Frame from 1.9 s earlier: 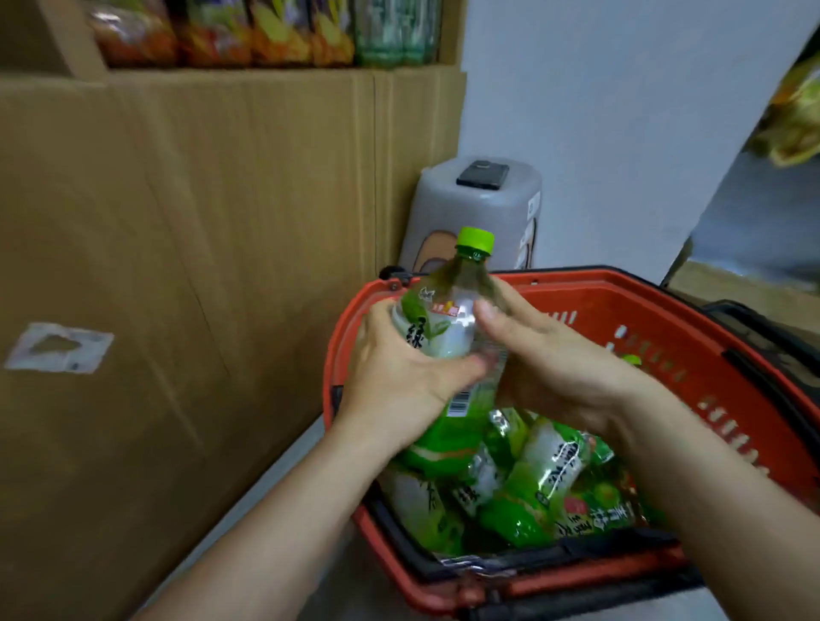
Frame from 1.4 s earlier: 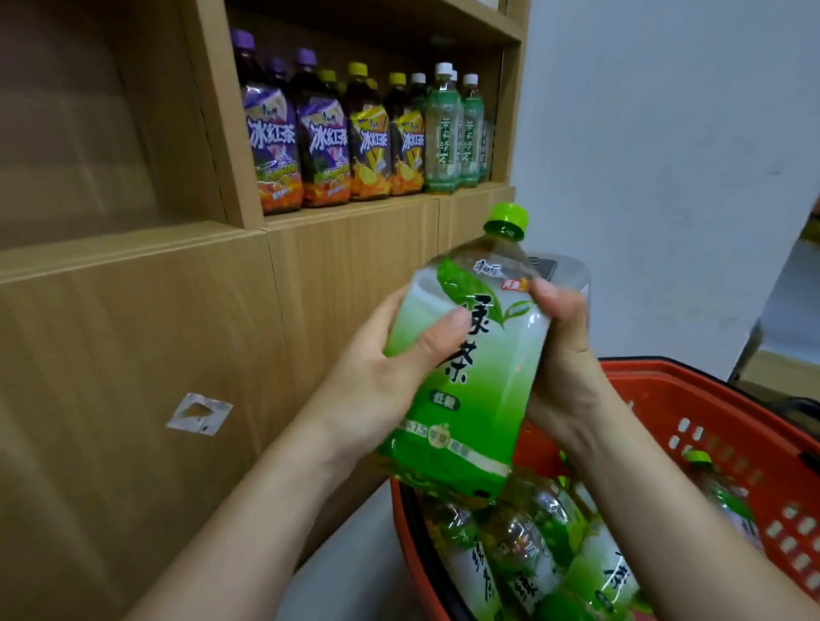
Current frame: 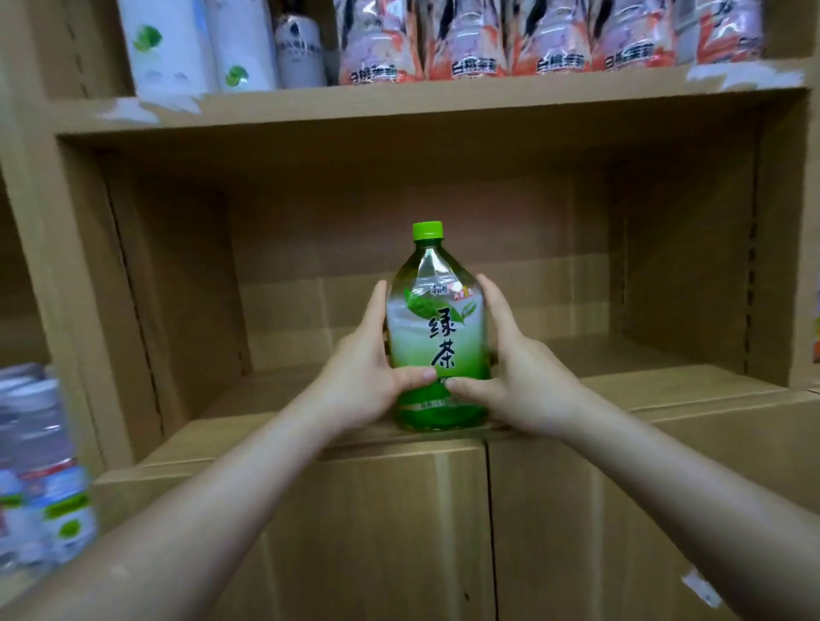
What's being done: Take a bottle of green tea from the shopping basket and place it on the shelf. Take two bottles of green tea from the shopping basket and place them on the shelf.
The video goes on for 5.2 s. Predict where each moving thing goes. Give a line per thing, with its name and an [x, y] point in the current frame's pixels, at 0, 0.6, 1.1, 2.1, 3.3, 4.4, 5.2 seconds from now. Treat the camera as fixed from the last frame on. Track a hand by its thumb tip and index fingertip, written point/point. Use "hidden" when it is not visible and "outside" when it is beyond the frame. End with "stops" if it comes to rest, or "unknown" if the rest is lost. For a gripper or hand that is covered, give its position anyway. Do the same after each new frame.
large green tea bottle: [437, 335] [270, 327] [268, 312] [252, 314] hidden hidden hidden
left hand: [438, 376]/[406, 274] [267, 351]/[243, 305] [284, 355]/[266, 310] [268, 343]/[253, 300] outside unknown
right hand: [443, 386]/[477, 271] [282, 340]/[322, 329] [281, 336]/[313, 303] [289, 324]/[275, 298] unknown

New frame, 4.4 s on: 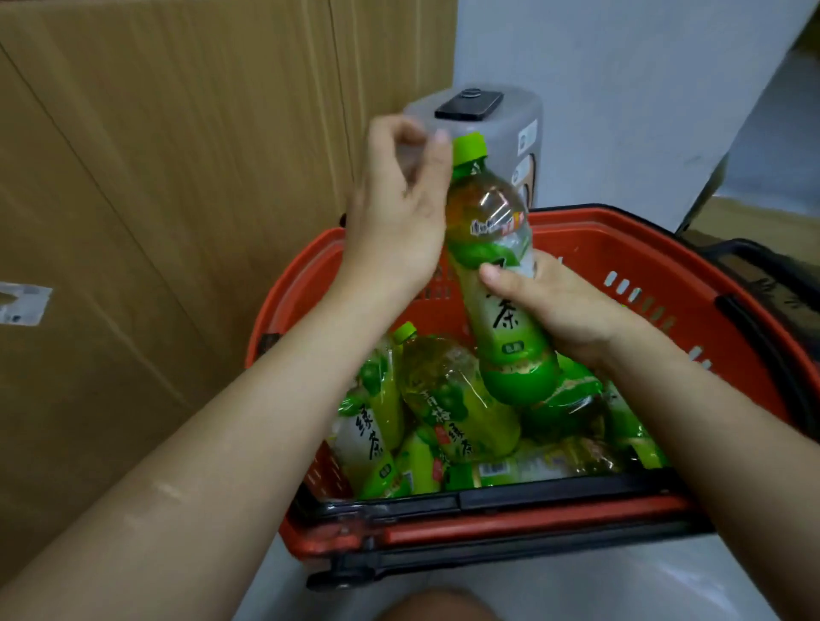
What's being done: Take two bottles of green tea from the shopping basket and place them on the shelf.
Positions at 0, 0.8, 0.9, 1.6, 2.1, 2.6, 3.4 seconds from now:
small green tea bottle: [497, 275] [452, 361] [449, 356] [34, 32] hidden outside outside
small green tea bottle: [359, 435] [372, 409] [372, 358] outside hidden outside outside
left hand: [446, 124]/[442, 142] [351, 410]/[386, 339] [341, 361]/[381, 280] outside/[63, 28] unknown
right hand: [466, 277]/[458, 273] [432, 328]/[404, 327] [442, 318]/[396, 328] outside unknown

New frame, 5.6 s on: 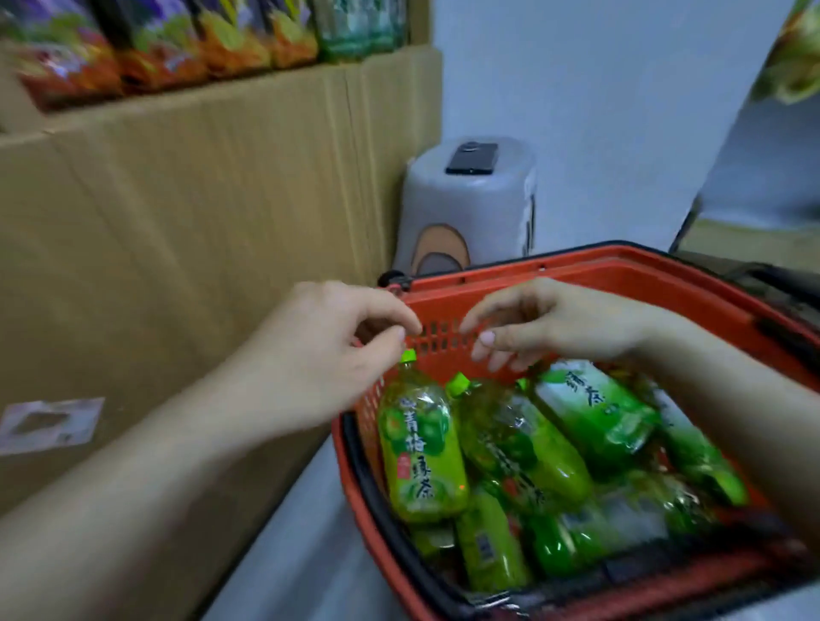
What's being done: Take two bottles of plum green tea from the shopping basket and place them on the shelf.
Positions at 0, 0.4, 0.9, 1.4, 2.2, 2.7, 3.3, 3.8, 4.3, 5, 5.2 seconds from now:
large plum green tea bottle: [519, 446] [519, 455] [498, 345] [384, 314] [351, 331] outside hidden hidden hidden hidden hidden
large plum green tea bottle: [419, 442] [419, 442] [419, 442] [419, 442] [486, 318] outside hidden hidden hidden hidden hidden

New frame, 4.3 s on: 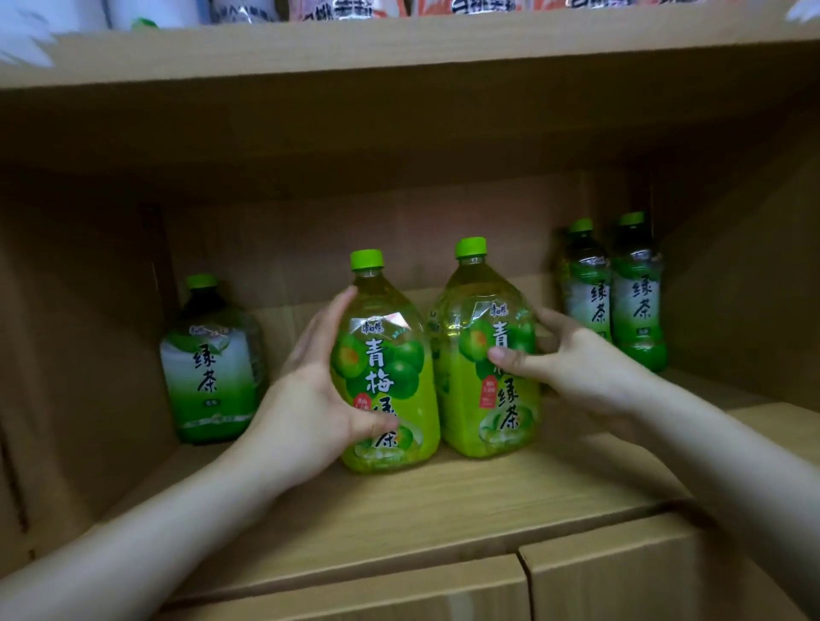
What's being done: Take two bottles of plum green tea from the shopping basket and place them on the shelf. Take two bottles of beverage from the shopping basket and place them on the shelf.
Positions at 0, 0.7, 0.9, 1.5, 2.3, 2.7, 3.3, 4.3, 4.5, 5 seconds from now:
large plum green tea bottle: [382, 369] [347, 349] [347, 348] [346, 346] hidden hidden hidden hidden hidden [344, 347]
large plum green tea bottle: [484, 356] [422, 343] [418, 339] [416, 337] hidden hidden hidden hidden hidden [414, 329]
large plum green tea bottle: outside outside outside outside outside outside hidden hidden outside [660, 369]
left hand: [402, 434]/[366, 287] [355, 386]/[325, 287] [357, 382]/[322, 285] [366, 370]/[343, 295] outside unknown
right hand: [484, 368]/[499, 306] [412, 341]/[446, 285] [406, 336]/[440, 284] [411, 344]/[442, 284] unknown

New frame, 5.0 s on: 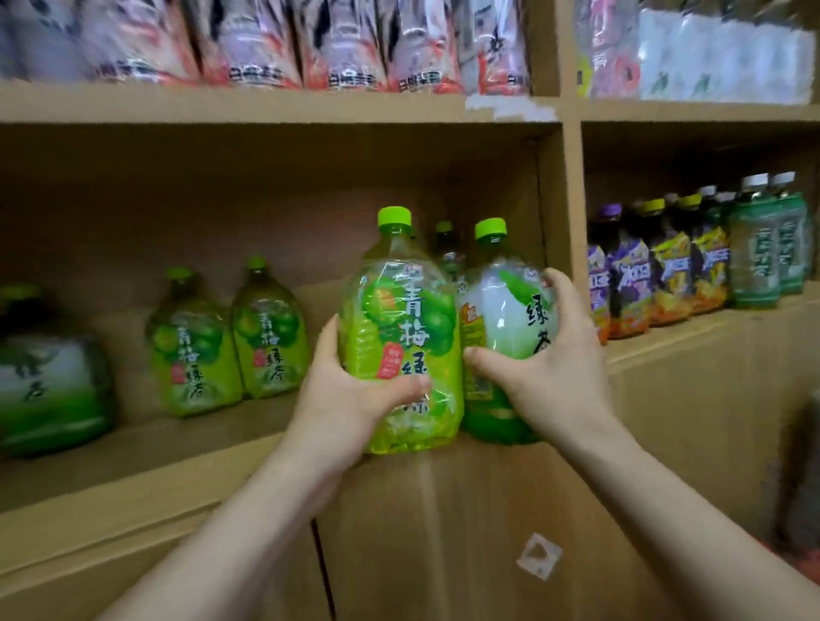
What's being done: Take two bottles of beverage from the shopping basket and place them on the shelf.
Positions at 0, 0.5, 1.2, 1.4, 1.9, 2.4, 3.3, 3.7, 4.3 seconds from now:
large plum green tea bottle: [401, 339] [311, 343] [312, 340] stops
large green tea bottle: [506, 339] [394, 334] [405, 330] [405, 330] [402, 329] [187, 377] [5, 403] outside outside
left hand: [435, 394]/[383, 321] [328, 373]/[308, 361] [263, 417]/[274, 369] [292, 402]/[270, 350] [322, 368]/[314, 302] [226, 368]/[178, 274] outside/[10, 413] outside/[37, 352] [248, 376]/[225, 303]
right hand: [467, 355]/[545, 263] [361, 360]/[423, 268] [255, 374]/[316, 271] [260, 371]/[318, 273] [365, 358]/[423, 256] [135, 438]/[217, 282] [50, 423]/[61, 333] [40, 426]/[40, 359] [244, 303]/[279, 227]

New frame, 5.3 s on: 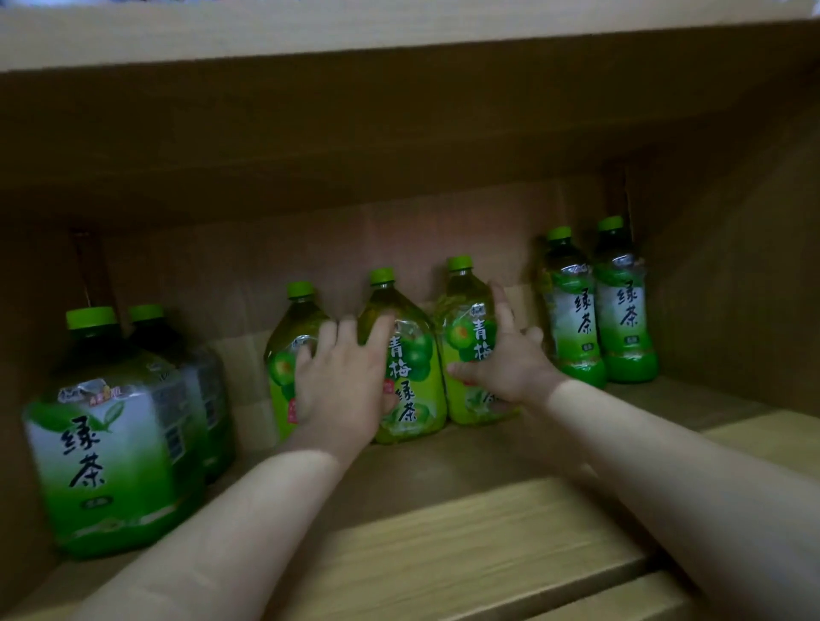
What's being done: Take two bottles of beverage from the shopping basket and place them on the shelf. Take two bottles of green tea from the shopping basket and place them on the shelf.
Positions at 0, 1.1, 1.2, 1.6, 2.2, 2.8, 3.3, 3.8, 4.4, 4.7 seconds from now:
left hand: [398, 386]/[386, 302] [463, 334]/[470, 317] [571, 314]/[590, 312] unknown
right hand: [442, 367]/[494, 275] [623, 390]/[591, 361] [756, 423]/[720, 412] unknown

